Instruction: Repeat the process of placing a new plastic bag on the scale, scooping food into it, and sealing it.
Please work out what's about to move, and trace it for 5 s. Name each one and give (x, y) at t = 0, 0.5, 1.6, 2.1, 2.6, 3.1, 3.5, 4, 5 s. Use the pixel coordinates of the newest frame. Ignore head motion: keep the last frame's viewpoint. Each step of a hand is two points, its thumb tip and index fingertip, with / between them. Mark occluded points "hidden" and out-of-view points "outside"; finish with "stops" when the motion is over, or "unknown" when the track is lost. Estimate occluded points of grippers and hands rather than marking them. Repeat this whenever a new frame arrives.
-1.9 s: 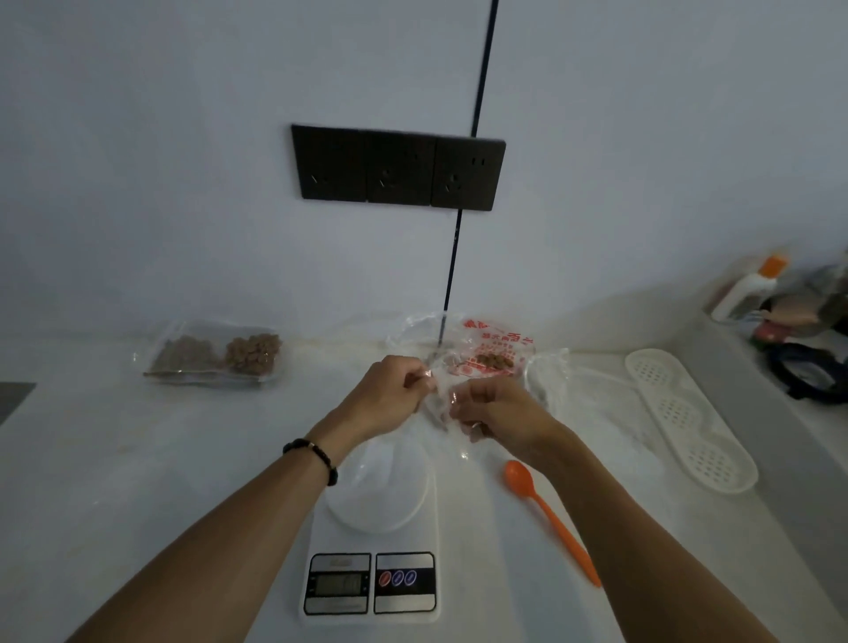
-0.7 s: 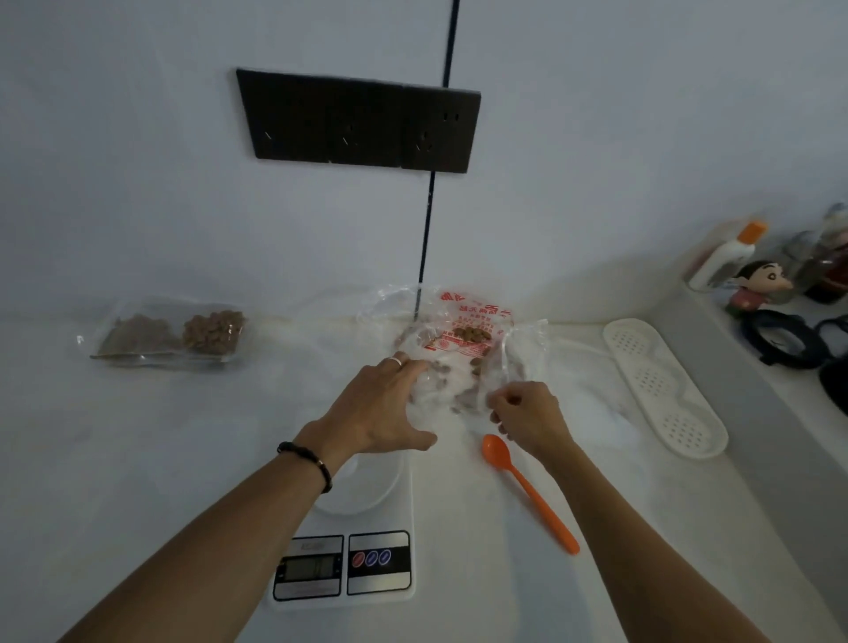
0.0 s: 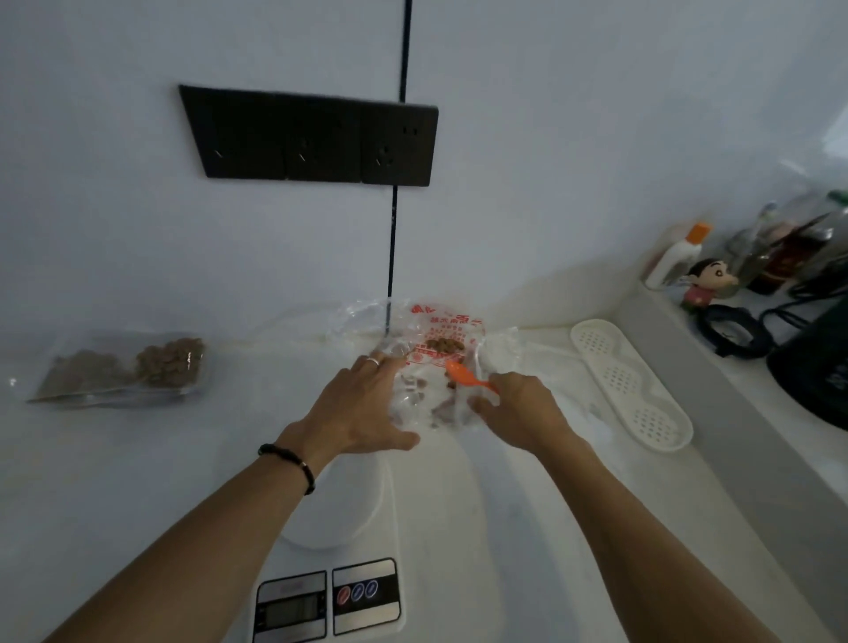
orange plastic spoon: (488, 386) (514, 358) (477, 399) (476, 373) (434, 359) (446, 343) (432, 357) (445, 319) (445, 362)
small clear zip bag: (387, 414) (400, 417) (384, 430) (382, 417) (371, 402) (365, 410) (362, 416) (368, 395) (361, 413)
left hand: (422, 435)/(410, 346) (437, 440)/(428, 371) (426, 446)/(410, 379) (427, 417)/(394, 355) (428, 385)/(379, 324) (424, 398)/(372, 329) (414, 414)/(373, 350) (415, 394)/(375, 331) (408, 409)/(366, 343)
right hand: (477, 389)/(485, 393) (521, 364)/(515, 358) (501, 399)/(481, 405) (498, 384)/(482, 383) (449, 350)/(424, 361) (470, 336)/(445, 342) (444, 368)/(427, 356) (458, 334)/(446, 327) (465, 376)/(444, 370)

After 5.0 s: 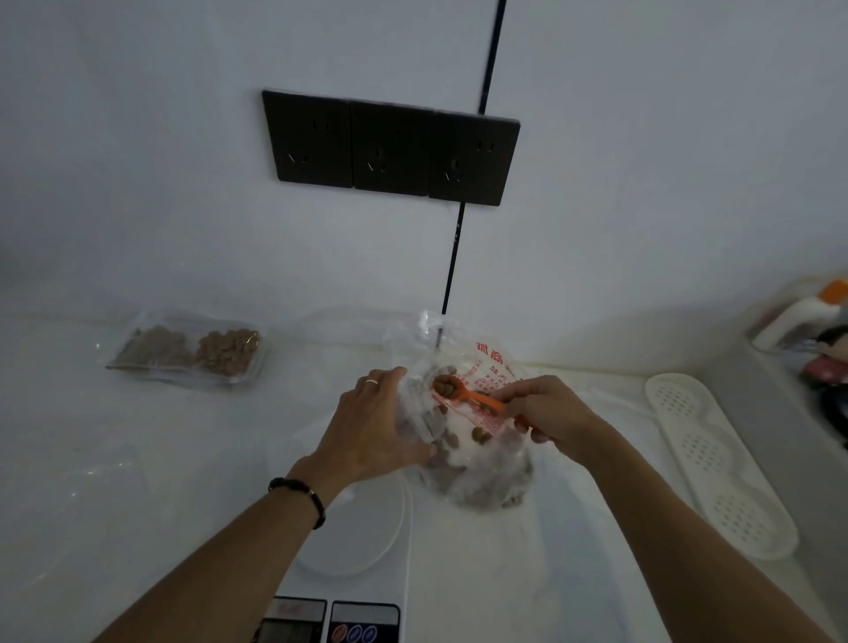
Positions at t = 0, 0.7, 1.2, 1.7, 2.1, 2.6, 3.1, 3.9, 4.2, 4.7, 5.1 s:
orange plastic spoon: (488, 402) (472, 390) (506, 426) (550, 422) (556, 405) (533, 438) (509, 412) (512, 406) (499, 410) (520, 405) (506, 448)
small clear zip bag: (391, 437) (393, 439) (387, 462) (408, 458) (419, 454) (403, 455) (393, 449) (412, 443) (411, 447) (384, 448) (386, 453)
left hand: (440, 444)/(408, 363) (449, 428)/(409, 346) (456, 474)/(428, 382) (468, 473)/(450, 387) (480, 468)/(466, 386) (462, 471)/(444, 388) (460, 458)/(441, 376) (487, 434)/(450, 359) (482, 441)/(449, 362) (447, 450)/(420, 371) (452, 454)/(426, 375)
right hand: (510, 418)/(487, 407) (503, 386)/(462, 385) (523, 424)/(498, 418) (572, 423)/(563, 418) (575, 394)/(561, 393) (548, 427)/(538, 437) (529, 425)/(509, 417) (538, 401)/(505, 403) (530, 401)/(489, 396) (534, 408)/(509, 398) (531, 452)/(502, 454)

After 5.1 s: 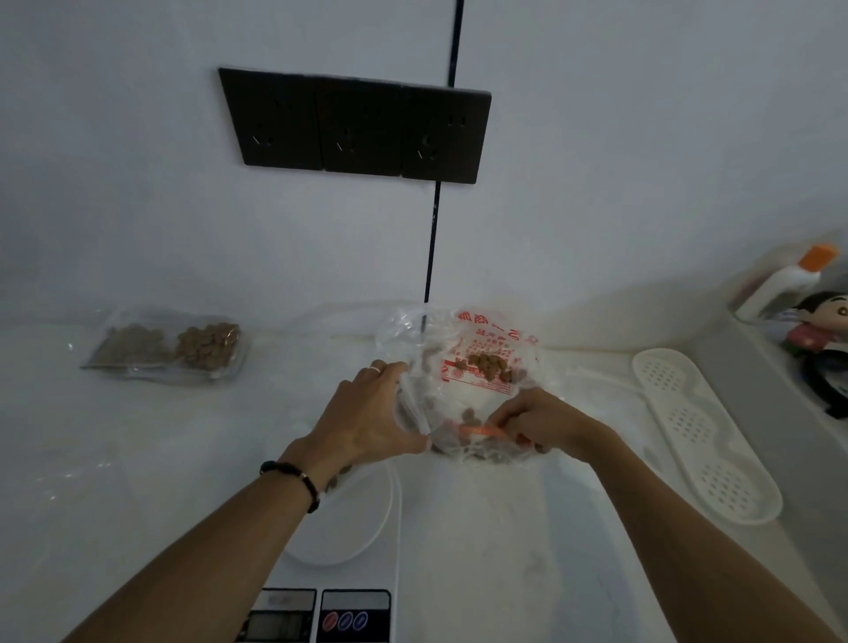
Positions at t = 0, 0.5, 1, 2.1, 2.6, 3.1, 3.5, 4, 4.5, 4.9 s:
orange plastic spoon: (493, 430) (520, 385) (499, 369) (523, 398) (477, 429) (494, 404) (498, 381) (463, 394) (523, 406) (522, 552)
small clear zip bag: (371, 440) (389, 434) (397, 424) (379, 432) (367, 434) (372, 433) (387, 424) (384, 426) (374, 441) (373, 469)
left hand: (437, 438)/(409, 360) (457, 430)/(433, 345) (469, 413)/(428, 336) (444, 438)/(420, 358) (433, 438)/(410, 360) (440, 438)/(414, 354) (449, 424)/(418, 342) (451, 423)/(421, 342) (435, 459)/(426, 361) (427, 511)/(424, 398)
right hand: (518, 432)/(489, 436) (548, 402)/(523, 391) (516, 363)/(492, 368) (541, 399)/(518, 396) (487, 426)/(468, 433) (515, 419)/(493, 409) (529, 392)/(502, 386) (503, 394)/(462, 386) (552, 438)/(533, 422) (560, 576)/(545, 583)

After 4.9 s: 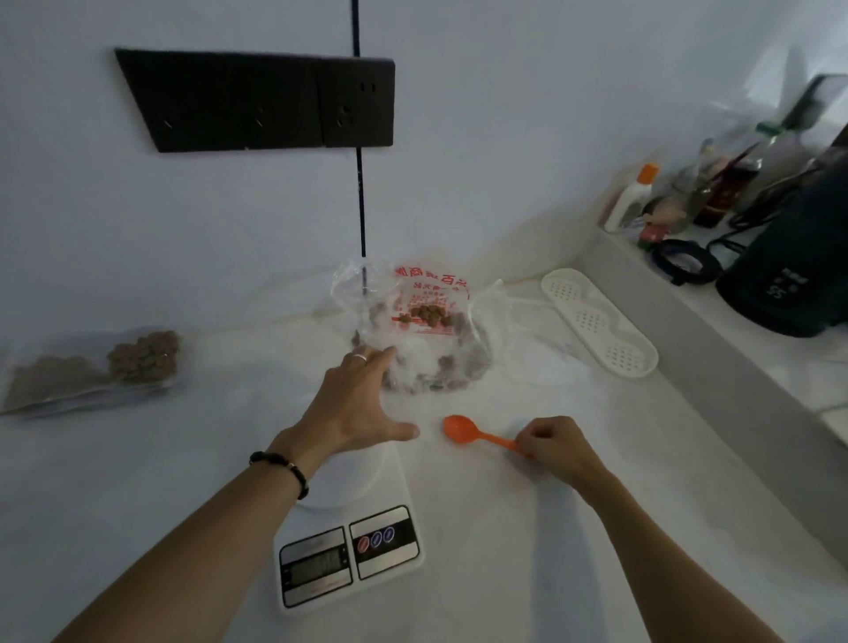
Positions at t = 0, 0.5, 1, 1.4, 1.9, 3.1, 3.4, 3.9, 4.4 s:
orange plastic spoon: (500, 440) (518, 493) stops
small clear zip bag: (360, 419) (333, 442) (332, 458) (332, 458) (332, 458) (317, 439) (288, 405) (280, 378) (277, 373)
left hand: (422, 429)/(392, 343) (423, 471)/(399, 376) (360, 470)/(329, 411) (290, 574)/(253, 501) (291, 591)/(251, 517) (351, 379)/(348, 374) (305, 327)/(311, 338) (270, 300)/(275, 309) (262, 302)/(269, 310)
right hand: (530, 449)/(521, 458) (480, 434)/(472, 425) (451, 443)/(448, 404) (398, 498)/(396, 437) (391, 508)/(389, 447) (367, 387)/(360, 401) (328, 345)/(331, 360) (302, 297)/(305, 312) (287, 296)/(290, 306)

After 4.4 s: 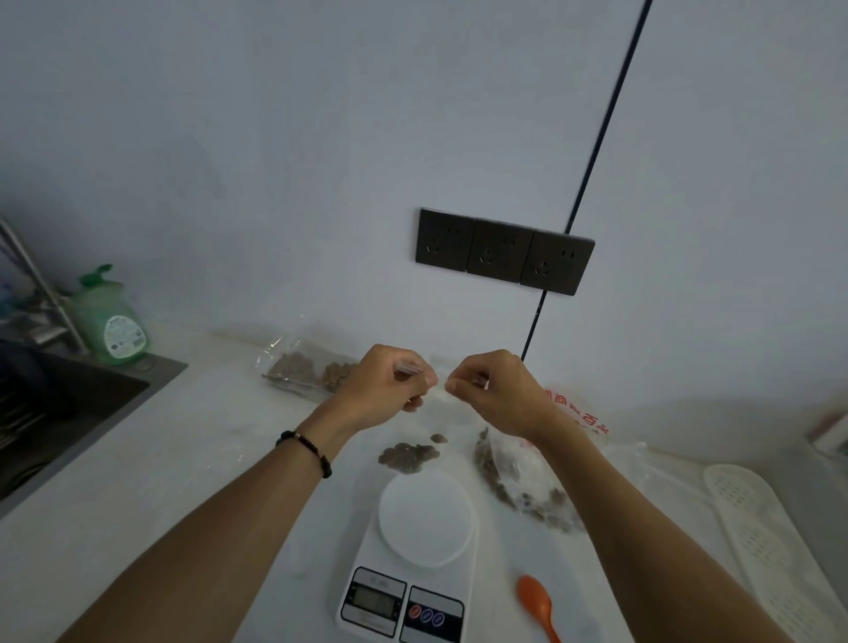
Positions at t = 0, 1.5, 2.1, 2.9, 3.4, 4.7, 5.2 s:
small clear zip bag: (420, 428) (313, 376) (331, 379) (310, 365) stops
small clear zip bag: hidden hidden hidden hidden hidden (722, 461) (648, 415)
left hand: (432, 377)/(434, 384) (320, 311)/(320, 322) (303, 413)/(314, 380) (328, 371)/(335, 350) (510, 463)/(514, 426) (700, 526)/(685, 497) (575, 448)/(579, 442)
right hand: (449, 379)/(447, 387) (344, 334)/(342, 346) (361, 376)/(350, 371) (367, 361)/(381, 337) (576, 438)/(594, 422) (736, 515)/(724, 503) (661, 442)/(672, 432)

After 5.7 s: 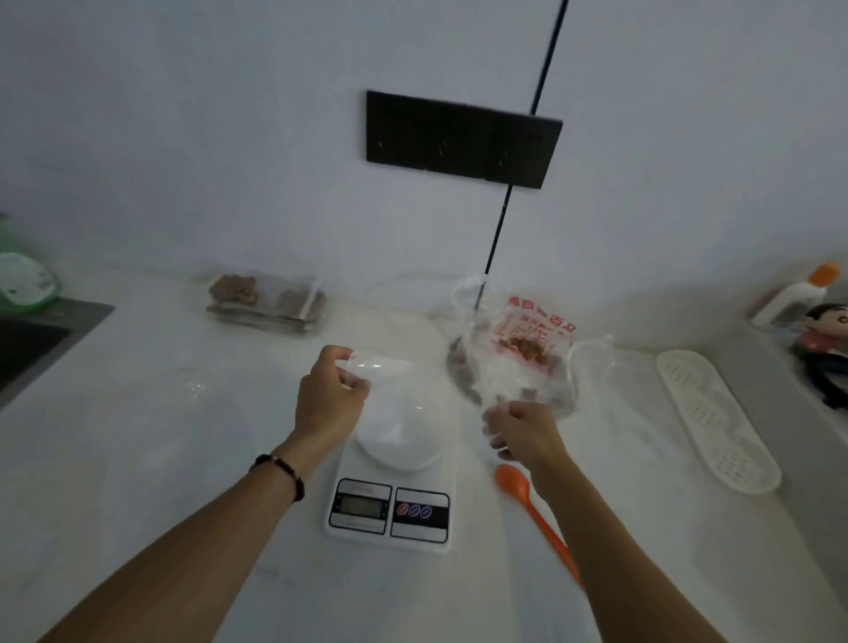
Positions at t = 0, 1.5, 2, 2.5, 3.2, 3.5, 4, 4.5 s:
small clear zip bag: (417, 404) (406, 424) (406, 424) (406, 424) (406, 424) (420, 424) (433, 380) (422, 360)
left hand: (363, 381)/(355, 357) (330, 518)/(320, 472) (331, 536)/(322, 488) (333, 540)/(324, 490) (389, 472)/(381, 418) (441, 443)/(427, 383) (476, 420)/(448, 303) (458, 385)/(449, 288)
right hand: (492, 417)/(486, 425) (438, 557)/(432, 515) (433, 547)/(426, 505) (435, 538)/(425, 510) (471, 465)/(477, 439) (476, 426)/(492, 415) (477, 383)/(467, 378) (439, 334)/(440, 351)

